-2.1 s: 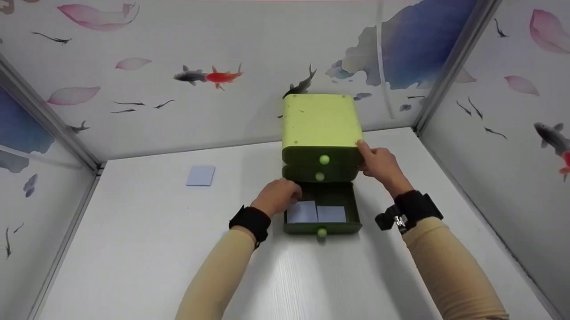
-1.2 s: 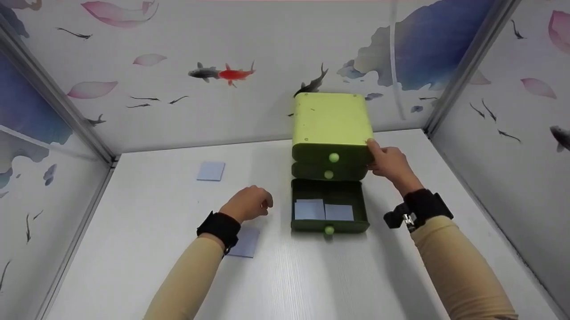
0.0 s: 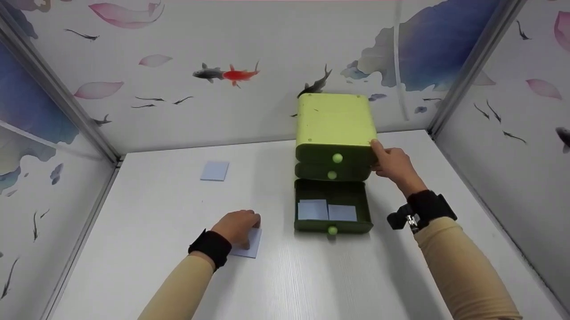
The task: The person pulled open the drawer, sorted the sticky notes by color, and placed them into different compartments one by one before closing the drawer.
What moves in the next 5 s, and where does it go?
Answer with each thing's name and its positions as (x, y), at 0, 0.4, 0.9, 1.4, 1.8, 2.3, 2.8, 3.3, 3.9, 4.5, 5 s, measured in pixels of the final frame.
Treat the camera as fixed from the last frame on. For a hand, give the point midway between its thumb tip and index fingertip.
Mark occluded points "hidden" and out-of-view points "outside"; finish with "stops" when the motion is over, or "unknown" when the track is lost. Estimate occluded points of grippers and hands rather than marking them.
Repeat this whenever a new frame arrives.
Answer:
light blue sticky note pad: (248, 243) (248, 243) (247, 242) (247, 242) (249, 237) (255, 227) (274, 213) (293, 204) (317, 203) (317, 208) (317, 210)
left hand: (257, 237) (256, 237) (257, 237) (258, 228) (262, 220) (269, 209) (286, 196) (305, 189) (325, 189) (324, 196) (323, 202)

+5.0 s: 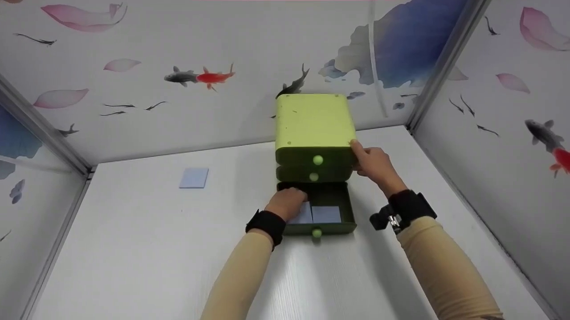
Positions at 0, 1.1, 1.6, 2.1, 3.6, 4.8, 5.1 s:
light blue sticky note pad: (194, 178) (194, 178) (194, 178) (194, 178) (193, 177) (204, 192) (205, 194)
left hand: (306, 204) (301, 202) (281, 195) (240, 189) (210, 192) (216, 199) (217, 201)

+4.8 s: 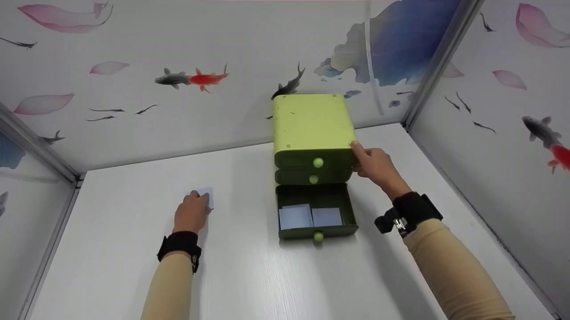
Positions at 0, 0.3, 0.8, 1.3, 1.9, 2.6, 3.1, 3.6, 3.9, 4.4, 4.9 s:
light blue sticky note pad: (201, 198) (202, 200) (205, 203) (207, 206) (208, 208) (216, 213) (232, 212) (252, 208) (269, 204) (296, 201) (321, 206)
left hand: (214, 204) (215, 207) (212, 203) (213, 204) (211, 202) (224, 198) (243, 197) (261, 193) (276, 191) (303, 189) (328, 192)

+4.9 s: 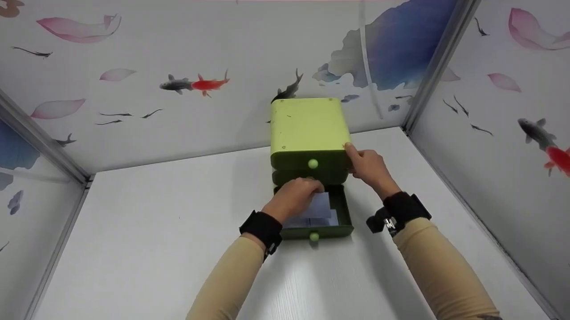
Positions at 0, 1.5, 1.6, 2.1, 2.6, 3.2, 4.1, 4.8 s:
light blue sticky note pad: (315, 205) (327, 211) (327, 211) (319, 218) stops
left hand: (324, 193) (328, 208) (327, 208) (322, 207) (323, 212) (322, 242) stops

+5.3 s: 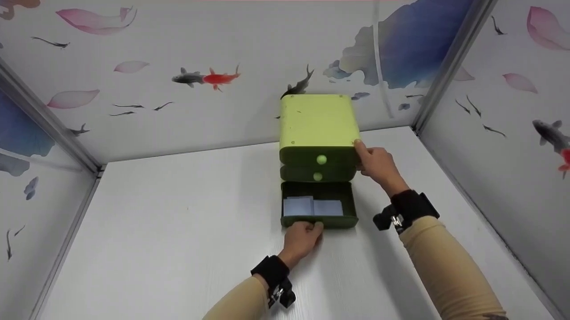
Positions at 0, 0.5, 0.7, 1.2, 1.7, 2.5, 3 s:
green drawer with round knob: (319, 205) (319, 199) (318, 198) (318, 194) (316, 190) stops
left hand: (324, 231) (324, 222) (324, 220) (324, 212) (322, 205) (320, 196) (320, 195)

